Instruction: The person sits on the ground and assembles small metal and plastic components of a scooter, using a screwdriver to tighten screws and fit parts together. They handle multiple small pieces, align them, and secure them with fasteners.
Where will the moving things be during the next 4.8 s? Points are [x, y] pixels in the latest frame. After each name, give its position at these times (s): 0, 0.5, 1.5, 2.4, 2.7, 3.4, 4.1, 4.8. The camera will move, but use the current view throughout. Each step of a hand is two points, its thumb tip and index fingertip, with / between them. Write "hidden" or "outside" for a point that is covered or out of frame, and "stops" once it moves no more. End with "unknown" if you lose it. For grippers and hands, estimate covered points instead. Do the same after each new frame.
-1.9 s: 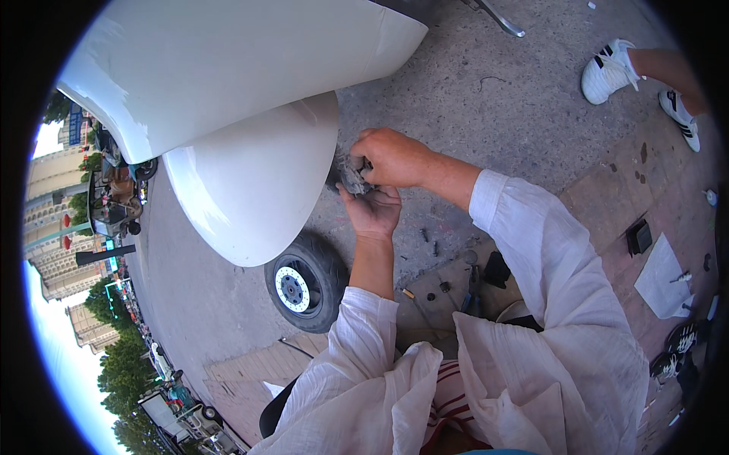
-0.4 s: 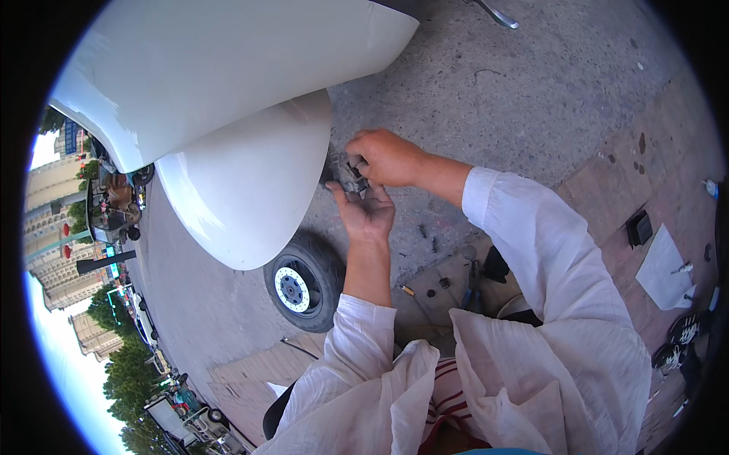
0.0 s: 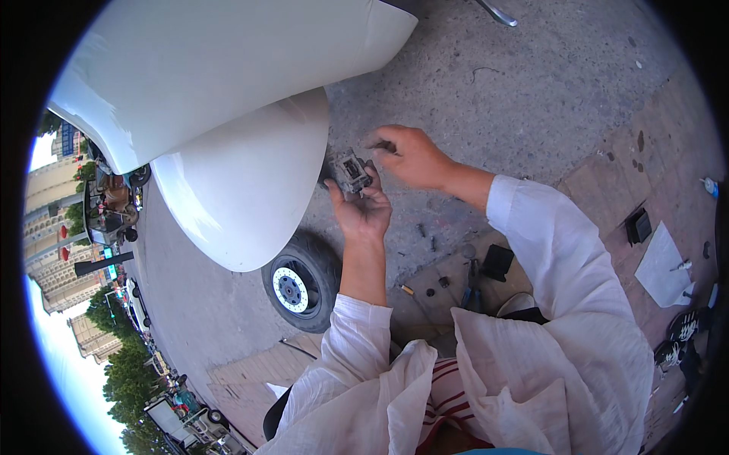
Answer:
dark brake pad: [384, 146] [504, 151] [544, 188] [468, 156] [482, 163] [502, 172] [511, 177] hidden
shiny metal spring clip: hidden hidden hidden [458, 164] [447, 173] [494, 180] [491, 182] [378, 153]
right hand: [380, 151]/[373, 145] [501, 159]/[501, 152] [538, 200]/[535, 186] [467, 177]/[455, 148] [457, 173]/[445, 152] [499, 181]/[498, 173] [514, 180]/[510, 169] [393, 144]/[390, 140]

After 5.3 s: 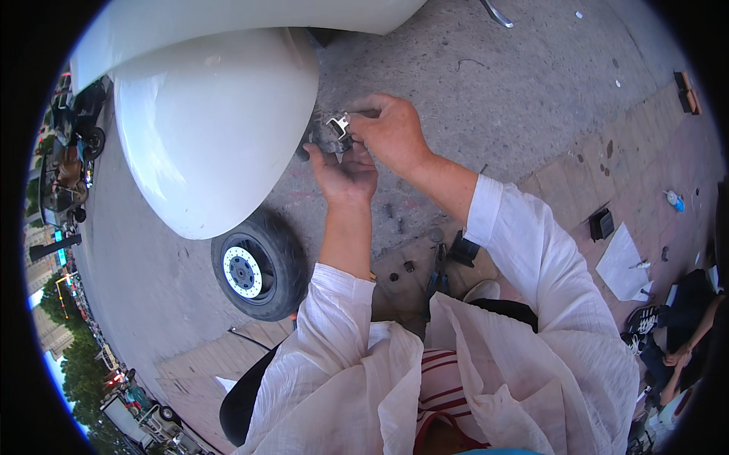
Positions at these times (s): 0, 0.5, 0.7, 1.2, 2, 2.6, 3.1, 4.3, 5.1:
right hand: [355, 118]/[353, 109] [350, 119]/[356, 115] [349, 120]/[356, 116] [342, 121]/[346, 122] [329, 131]/[349, 123] [348, 121]/[352, 120] [343, 126]/[357, 123] [341, 124]/[352, 126] [339, 124]/[348, 126]

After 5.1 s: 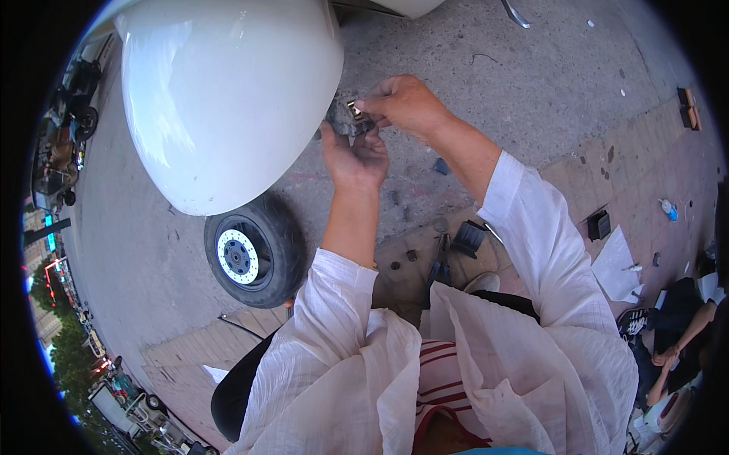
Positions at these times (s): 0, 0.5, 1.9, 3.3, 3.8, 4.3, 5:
dark brake pad: hidden hidden hidden [396, 105] [377, 109] stops
left hand: [318, 123]/[347, 111] [317, 123]/[348, 112] [316, 121]/[349, 113] [323, 114]/[356, 105] [325, 116]/[370, 107] [323, 118]/[361, 106] [325, 120]/[364, 108]
right hand: [359, 104]/[367, 107] [355, 107]/[367, 109] [377, 118]/[375, 113] [385, 106]/[380, 99] [364, 111]/[371, 103] [363, 114]/[366, 105] [363, 110]/[369, 110]

